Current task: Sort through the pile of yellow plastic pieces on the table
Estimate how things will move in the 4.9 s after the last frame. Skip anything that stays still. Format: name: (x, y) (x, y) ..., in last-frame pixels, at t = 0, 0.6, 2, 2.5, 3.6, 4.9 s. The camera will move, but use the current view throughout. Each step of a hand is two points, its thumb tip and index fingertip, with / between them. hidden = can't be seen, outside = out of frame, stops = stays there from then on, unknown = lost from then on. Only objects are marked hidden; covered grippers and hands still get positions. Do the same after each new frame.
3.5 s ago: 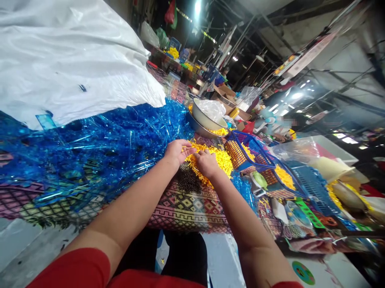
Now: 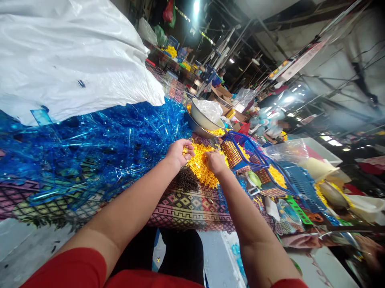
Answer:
handful of yellow plastic pieces: (185, 150) (184, 148) (176, 141) (173, 139) (175, 141) (178, 142)
left hand: (191, 143)/(189, 142) (189, 141)/(189, 141) (180, 132)/(179, 131) (177, 130)/(175, 129) (179, 132)/(178, 131) (181, 134)/(180, 133)
right hand: (208, 159)/(206, 158) (196, 158)/(194, 155) (186, 159)/(186, 155) (197, 151)/(198, 151) (188, 154)/(188, 156) (186, 158)/(187, 160)

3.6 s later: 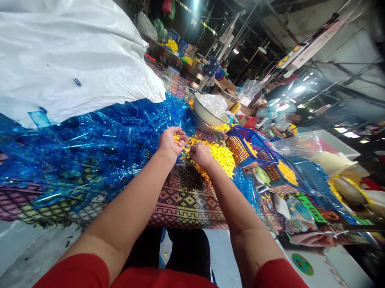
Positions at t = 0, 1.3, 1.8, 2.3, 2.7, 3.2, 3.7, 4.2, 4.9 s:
handful of yellow plastic pieces: (177, 138) (180, 140) (180, 140) (180, 140) (186, 146) (194, 153) (194, 152) (189, 146) (186, 143)
left hand: (181, 129)/(179, 129) (183, 131)/(182, 130) (184, 132)/(182, 131) (185, 131)/(184, 130) (191, 138)/(189, 136) (200, 147)/(197, 145) (196, 141)/(199, 145) (190, 135)/(192, 139) (188, 134)/(188, 135)
right hand: (191, 152)/(191, 154) (189, 156)/(191, 157) (189, 156)/(189, 157) (199, 161)/(195, 162) (217, 159)/(212, 161) (220, 155)/(221, 156) (210, 147)/(208, 146) (212, 153)/(210, 153) (209, 151)/(206, 150)

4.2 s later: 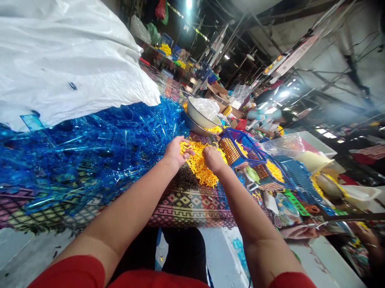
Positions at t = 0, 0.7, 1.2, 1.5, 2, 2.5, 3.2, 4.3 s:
handful of yellow plastic pieces: (184, 148) (181, 145) (178, 141) (177, 141) (178, 142) (183, 146) (189, 154) (189, 154)
left hand: (184, 137)/(187, 141) (183, 137)/(183, 138) (180, 133)/(179, 133) (179, 132)/(177, 132) (180, 133)/(179, 133) (185, 139)/(183, 138) (193, 147)/(190, 146) (190, 142)/(194, 146)
right hand: (206, 154)/(204, 154) (203, 152)/(200, 152) (193, 158)/(192, 159) (191, 157)/(191, 159) (190, 153)/(188, 150) (207, 155)/(212, 156) (216, 156)/(217, 155) (201, 147)/(200, 146)

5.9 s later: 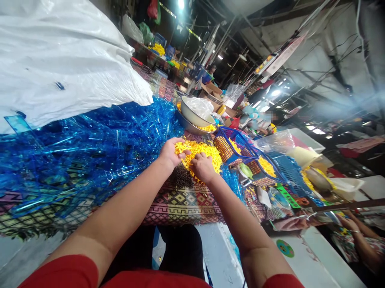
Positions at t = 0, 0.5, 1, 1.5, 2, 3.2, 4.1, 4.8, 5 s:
right hand: (191, 165)/(194, 167) (205, 149)/(204, 150) (193, 163)/(197, 163) (201, 161)/(199, 161) (206, 159)/(206, 159) (200, 159)/(198, 160) (205, 168)/(204, 169) (207, 166)/(207, 168) (207, 167)/(204, 167)

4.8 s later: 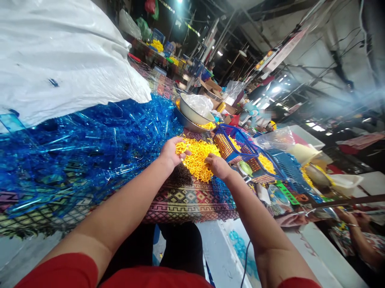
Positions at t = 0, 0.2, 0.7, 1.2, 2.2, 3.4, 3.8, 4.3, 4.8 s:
handful of yellow plastic pieces: (181, 148) (182, 148) (182, 148) (188, 152) (184, 150) (184, 150) (185, 150) (185, 151) (191, 156)
left hand: (183, 137)/(182, 139) (183, 137)/(183, 139) (184, 139)/(184, 140) (188, 144)/(191, 148) (185, 142)/(184, 143) (187, 142)/(185, 144) (187, 142)/(186, 143) (188, 143)/(187, 144) (190, 144)/(195, 149)
right hand: (207, 164)/(207, 166) (206, 165)/(204, 165) (210, 159)/(210, 162) (199, 149)/(195, 145) (208, 163)/(207, 160) (210, 171)/(208, 171) (210, 172)/(208, 174) (203, 184)/(200, 185) (205, 157)/(203, 154)

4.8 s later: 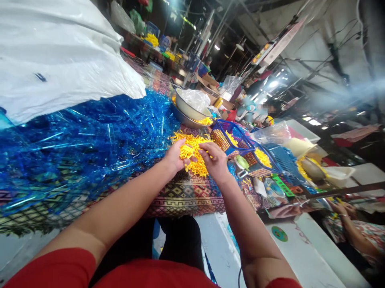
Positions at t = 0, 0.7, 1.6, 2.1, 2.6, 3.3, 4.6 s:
handful of yellow plastic pieces: (187, 151) (188, 146) (184, 148) (210, 153) hidden hidden hidden
left hand: (186, 140)/(191, 144) (195, 147)/(193, 150) (176, 121)/(178, 117) (159, 123)/(167, 126) (160, 123)/(167, 126) (158, 122)/(163, 127) (159, 123)/(163, 127)
right hand: (200, 152)/(198, 148) (192, 141)/(182, 141) (187, 138)/(178, 135) (217, 150)/(214, 146) (259, 127)/(252, 127) (180, 140)/(178, 140) (182, 143)/(179, 140)

